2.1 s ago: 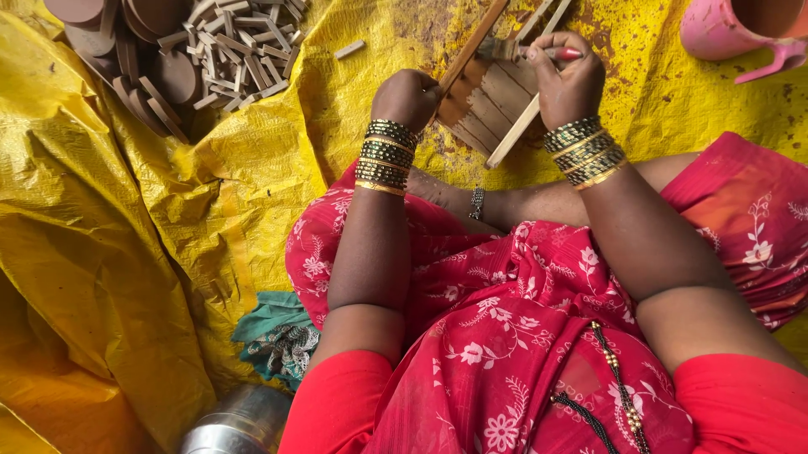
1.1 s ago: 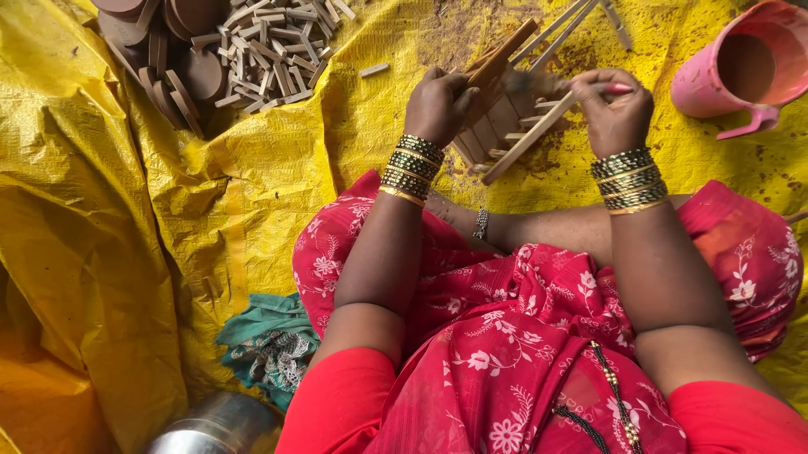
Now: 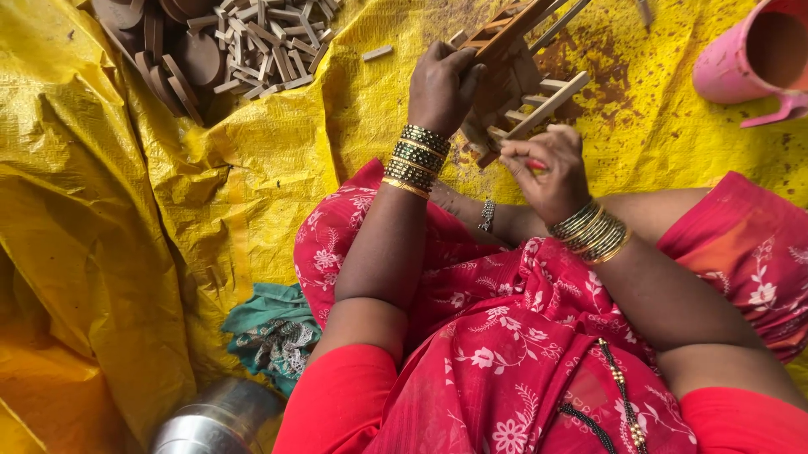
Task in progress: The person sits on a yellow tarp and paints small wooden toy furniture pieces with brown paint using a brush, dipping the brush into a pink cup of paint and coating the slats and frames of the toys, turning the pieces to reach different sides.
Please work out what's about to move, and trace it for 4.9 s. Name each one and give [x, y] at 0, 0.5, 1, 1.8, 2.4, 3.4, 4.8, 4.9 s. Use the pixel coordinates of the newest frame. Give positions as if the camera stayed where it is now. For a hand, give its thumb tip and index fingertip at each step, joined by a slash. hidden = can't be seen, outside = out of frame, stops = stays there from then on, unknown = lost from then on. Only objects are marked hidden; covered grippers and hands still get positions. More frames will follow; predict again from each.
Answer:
red-handled paintbrush: [505, 149] [509, 140] [533, 123] [559, 80] [577, 75] [570, 86] [579, 63] [581, 61]
right hand: [503, 158]/[511, 150] [504, 143]/[516, 146] [529, 114]/[544, 116] [551, 74]/[558, 84] [582, 72]/[587, 70] [565, 88]/[574, 88] [585, 59]/[592, 54] [577, 59]/[582, 52]

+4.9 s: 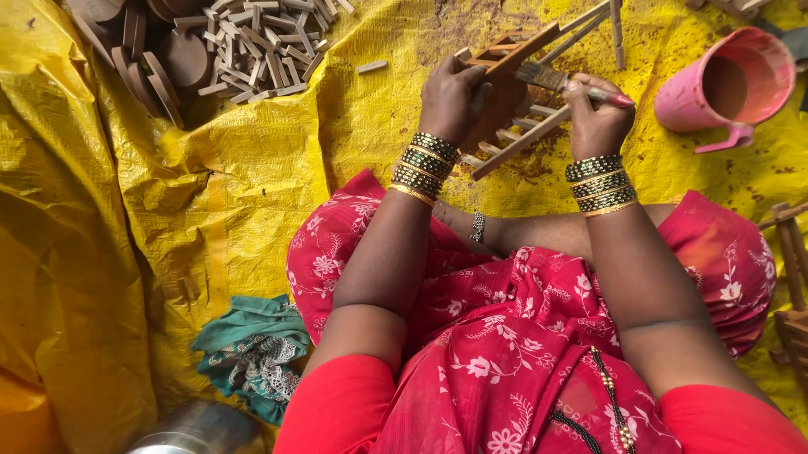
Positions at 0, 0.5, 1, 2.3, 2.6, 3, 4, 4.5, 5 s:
wooden toy cart with slatted sides: [508, 98] [505, 92] [508, 95] [525, 91] [524, 95] [519, 95] [505, 96] [505, 96] [511, 99]
red-handled paintbrush: [572, 86] [552, 119] [560, 103] [540, 124] [569, 96] [531, 120] [538, 110] [542, 108] [563, 65]
right hand: [569, 84]/[573, 78] [554, 133]/[548, 125] [558, 117]/[557, 113] [534, 129]/[535, 125] [559, 100]/[564, 98] [529, 123]/[534, 118] [523, 114]/[523, 108] [522, 111]/[520, 109] [566, 66]/[567, 69]

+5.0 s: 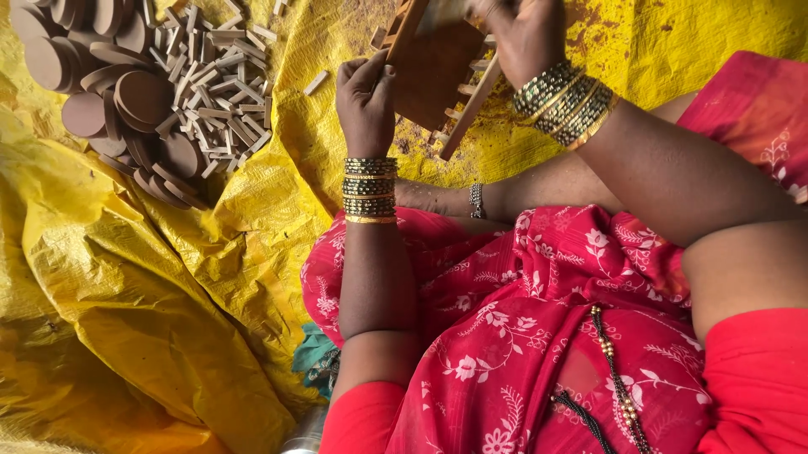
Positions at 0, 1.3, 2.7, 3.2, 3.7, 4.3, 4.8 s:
wooden toy cart with slatted sides: [439, 66] [429, 70] [431, 66] [437, 68] [433, 63] [421, 64] [428, 59]
red-handled paintbrush: [465, 8] [489, 30] [488, 61] [498, 51] [498, 32] [458, 16] [457, 10]
right hand: [467, 8]/[473, 9] [482, 33]/[487, 28] [497, 69]/[491, 65] [504, 67]/[498, 60] [502, 37]/[497, 33] [453, 24]/[465, 18] unknown

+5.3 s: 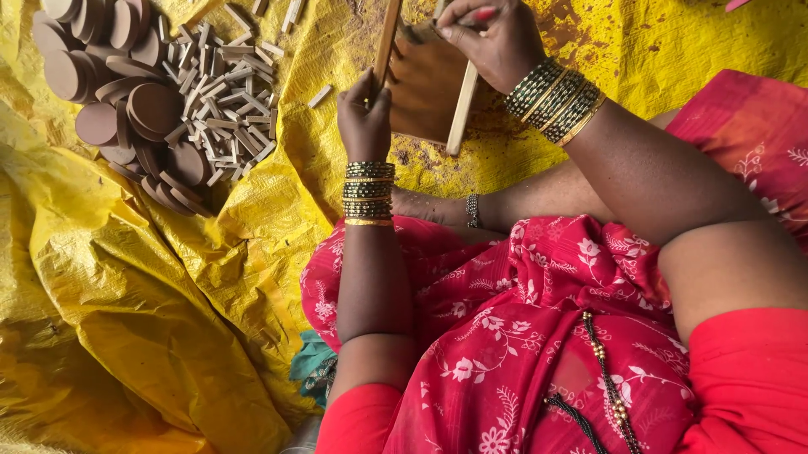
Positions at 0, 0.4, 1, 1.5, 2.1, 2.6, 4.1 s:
wooden toy cart with slatted sides: [427, 78] [434, 77] [440, 78] stops
red-handled paintbrush: [452, 23] [448, 36] [449, 35] [453, 9] [450, 0] hidden [440, 33]
left hand: [389, 91]/[373, 69] [402, 93]/[390, 73] [408, 94]/[394, 73] [410, 100]/[399, 78] stops
right hand: [445, 28]/[451, 26] [440, 42]/[443, 33] [446, 32]/[452, 28] outside outside unknown

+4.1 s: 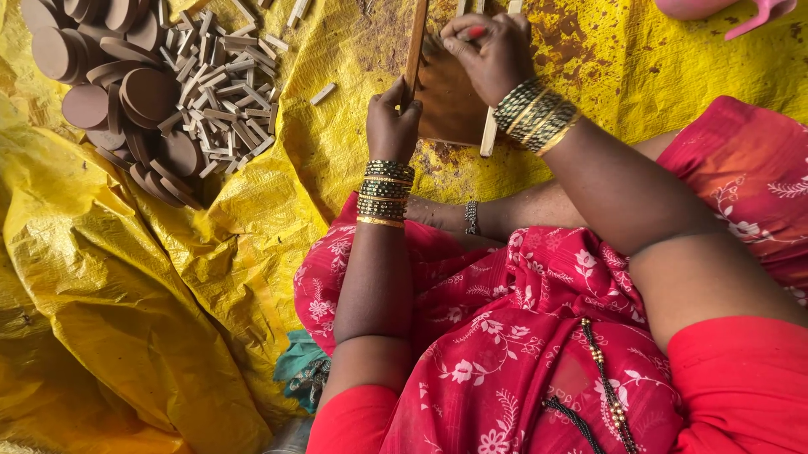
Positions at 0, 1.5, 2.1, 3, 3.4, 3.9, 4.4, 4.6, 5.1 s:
red-handled paintbrush: [452, 39] [471, 13] [464, 38] [452, 81] [463, 61] [460, 66] [459, 61] [455, 65] [459, 70]
left hand: [418, 105]/[400, 77] [418, 104]/[402, 78] [419, 105]/[402, 78] [419, 105]/[402, 78] [419, 105]/[401, 77] [418, 104]/[401, 77] [421, 106]/[405, 79] [420, 104]/[402, 77] [374, 79]/[382, 74]
right hand: [448, 32]/[451, 30] outside/[481, 4] [456, 32]/[459, 37] [454, 93]/[453, 94] [458, 66]/[464, 60] [454, 70]/[460, 64] [449, 66]/[459, 61] [452, 63]/[461, 58] [452, 69]/[460, 66]

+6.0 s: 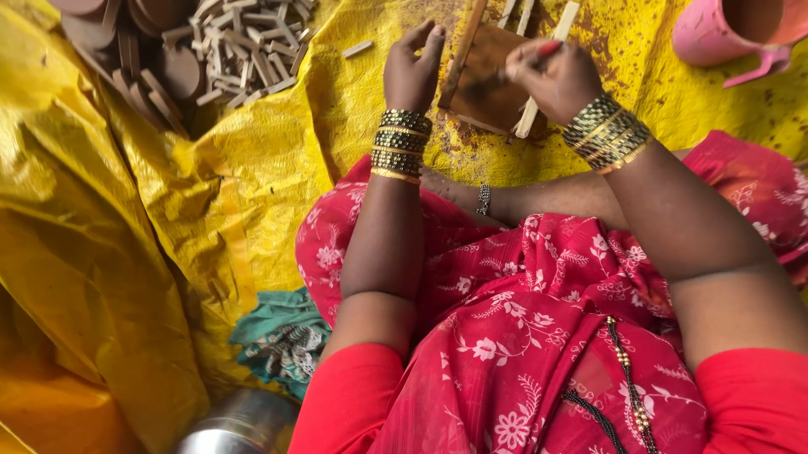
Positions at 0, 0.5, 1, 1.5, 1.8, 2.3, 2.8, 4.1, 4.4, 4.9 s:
red-handled paintbrush: [511, 71] [530, 68] [608, 47] outside outside outside outside [598, 66] [628, 30] [703, 15]
left hand: [443, 27]/[433, 17] [424, 434]/[468, 407] outside [697, 286]/[655, 262] [691, 227]/[676, 215] [601, 320]/[577, 299] [630, 335]/[638, 295] [541, 140]/[524, 111] [525, 139]/[517, 121] [483, 129]/[481, 126]
right hand: [518, 69]/[520, 70] [529, 65]/[532, 65] [633, 37]/[636, 39] outside outside outside outside [629, 43]/[625, 43] [648, 16]/[644, 18] [738, 2]/outside

